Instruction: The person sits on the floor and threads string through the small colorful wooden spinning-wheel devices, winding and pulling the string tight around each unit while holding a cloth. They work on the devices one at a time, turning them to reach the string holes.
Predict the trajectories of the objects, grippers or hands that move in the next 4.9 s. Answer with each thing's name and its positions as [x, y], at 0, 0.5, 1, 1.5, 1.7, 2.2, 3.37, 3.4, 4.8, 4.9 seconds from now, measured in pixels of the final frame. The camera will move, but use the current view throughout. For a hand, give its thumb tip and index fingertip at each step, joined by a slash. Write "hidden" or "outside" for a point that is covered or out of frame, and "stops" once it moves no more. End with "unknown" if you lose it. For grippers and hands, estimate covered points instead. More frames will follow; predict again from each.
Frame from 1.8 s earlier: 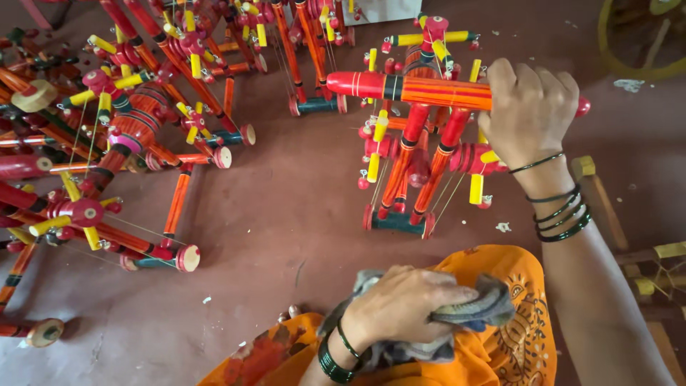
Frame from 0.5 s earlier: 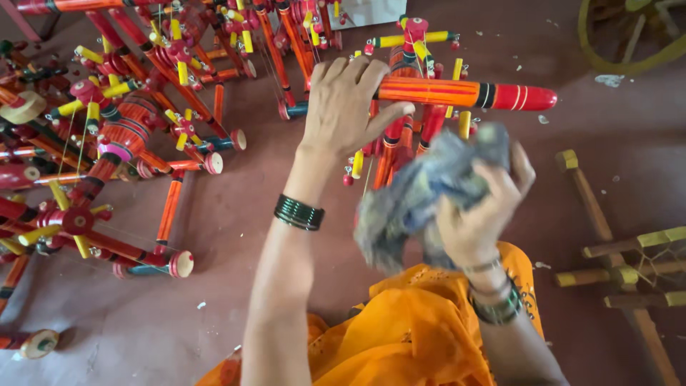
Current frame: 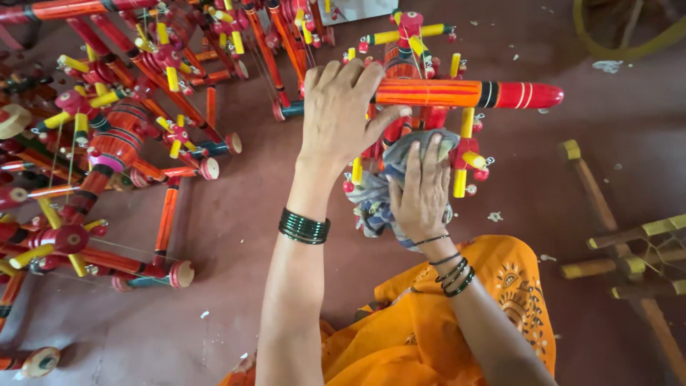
red and orange wooden toy walker: [413, 120] [411, 131] [410, 131] [409, 129] [411, 130] [419, 126] [413, 134] [414, 134] [409, 138] [408, 138]
blue-grey checked cloth: [399, 188] [389, 222] [385, 243] [384, 239] [377, 239] [368, 235] [392, 236] [393, 236] [461, 207] [458, 208]
right hand: [392, 178]/[419, 144] [410, 221]/[417, 188] [416, 249]/[410, 217] [415, 239]/[407, 203] [414, 236]/[395, 215] [388, 188]/[369, 164] [429, 221]/[442, 180] [429, 223]/[442, 181] [486, 155]/[483, 144] [486, 150]/[481, 141]

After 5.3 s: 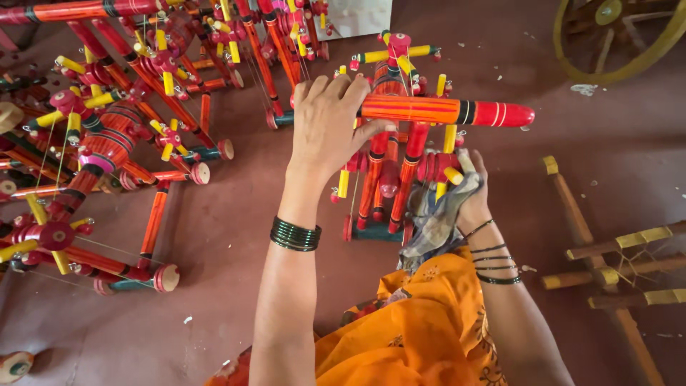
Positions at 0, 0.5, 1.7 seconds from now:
blue-grey checked cloth: [439, 217] [446, 223] [414, 225]
right hand: [470, 161]/[469, 149] [477, 178]/[483, 174] [413, 225]/[427, 196]

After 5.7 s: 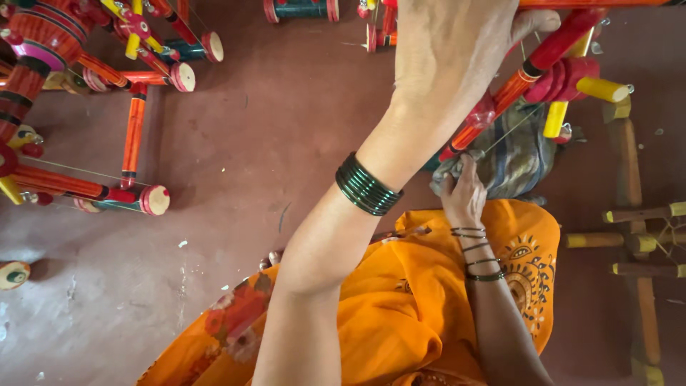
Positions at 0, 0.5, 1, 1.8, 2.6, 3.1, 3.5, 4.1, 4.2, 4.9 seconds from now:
red and orange wooden toy walker: [504, 70] hidden hidden [509, 17] [472, 75] [476, 70] [478, 73] [480, 77] [479, 74] [480, 84]
blue-grey checked cloth: [506, 152] [502, 162] [507, 154] [413, 165] [417, 209] [422, 207] [423, 202] [420, 209] [418, 212] [414, 210]
right hand: [445, 175]/[460, 155] [435, 203]/[455, 166] [433, 191]/[439, 162] [443, 114]/[477, 69] [417, 201]/[411, 180] [402, 195]/[398, 158] [404, 192]/[407, 157] [406, 201]/[405, 168] [412, 204]/[410, 174] [409, 196]/[411, 166]

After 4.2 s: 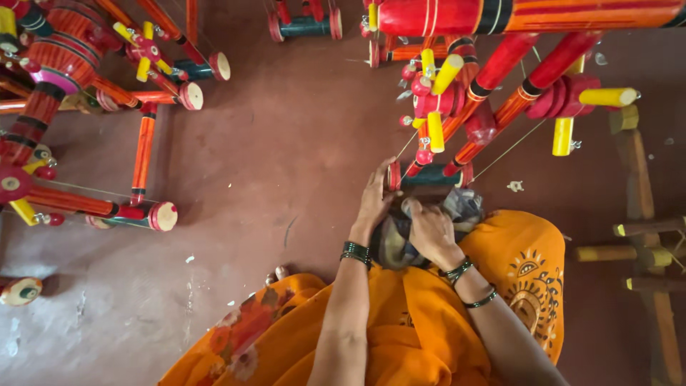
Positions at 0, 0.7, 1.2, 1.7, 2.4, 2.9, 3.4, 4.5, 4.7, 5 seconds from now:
red and orange wooden toy walker: [482, 88] [483, 97] [483, 102] [487, 98] [483, 92] [485, 82] [483, 77] stops
blue-grey checked cloth: [423, 225] [419, 223] [419, 226] [419, 224] [417, 225] [418, 231] [418, 229] [413, 218] [410, 217] [410, 223]
left hand: [399, 194]/[392, 158] [402, 196]/[393, 168] [400, 201]/[393, 173] [400, 202]/[395, 173] [400, 199]/[393, 168] [401, 190]/[389, 158] [402, 180]/[388, 151] stops
right hand: [418, 217]/[415, 187] [415, 209]/[415, 180] [408, 214]/[409, 181] [420, 192]/[435, 166] [414, 203]/[429, 168] [431, 215]/[438, 187] [432, 206]/[437, 179] [451, 183]/[447, 178] [423, 186]/[422, 179] [408, 201]/[410, 176]

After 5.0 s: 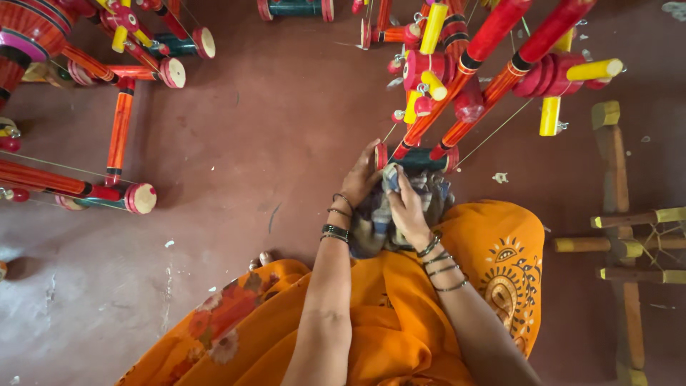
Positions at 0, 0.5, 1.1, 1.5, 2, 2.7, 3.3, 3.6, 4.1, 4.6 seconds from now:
blue-grey checked cloth: [397, 212] [394, 212] [396, 216] [391, 222] [394, 214] [416, 194] [413, 201] [475, 154] [457, 168] [443, 178]
left hand: [387, 172]/[377, 140] [390, 174]/[377, 141] [390, 175]/[378, 142] [387, 174]/[376, 140] [386, 174]/[375, 140] [386, 175]/[376, 142] [380, 163]/[385, 151] [405, 165]/[402, 144] [421, 167]/[410, 131] [418, 180]/[420, 141]
right hand: [395, 190]/[398, 165] [407, 170]/[423, 141] [408, 174]/[424, 144] [404, 194]/[409, 161] [429, 184]/[442, 164] [467, 159]/[486, 141] [438, 164]/[441, 147] [496, 140]/[504, 111] [478, 125]/[491, 75] [469, 152]/[483, 112]

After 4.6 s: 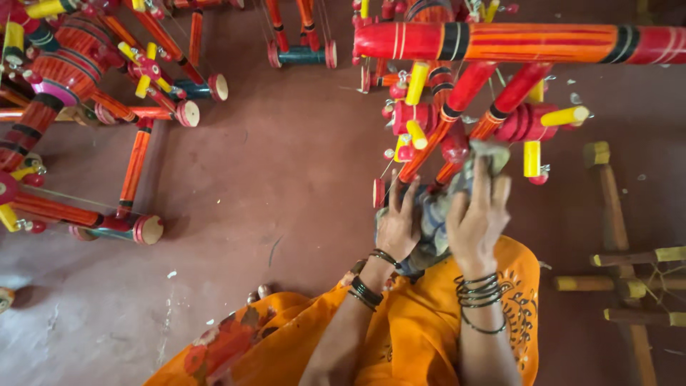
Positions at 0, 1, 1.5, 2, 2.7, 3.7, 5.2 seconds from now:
red and orange wooden toy walker: [459, 105] [449, 98] [451, 101] [392, 105] [371, 107] [306, 156] [309, 155]
blue-grey checked cloth: [437, 214] [435, 219] [429, 226] [400, 250] [431, 240] [390, 218] [378, 212]
left hand: [416, 215]/[416, 178] [420, 237]/[425, 216] [411, 210]/[409, 203] [392, 193]/[376, 171] [371, 180]/[359, 168] [294, 230]/[296, 211] [294, 235]/[299, 218]
right hand: [462, 190]/[473, 153] [393, 208]/[393, 191] [432, 189]/[465, 163] [386, 207]/[386, 188] [495, 208]/[482, 197] [353, 183]/[366, 152] [363, 157]/[367, 121]

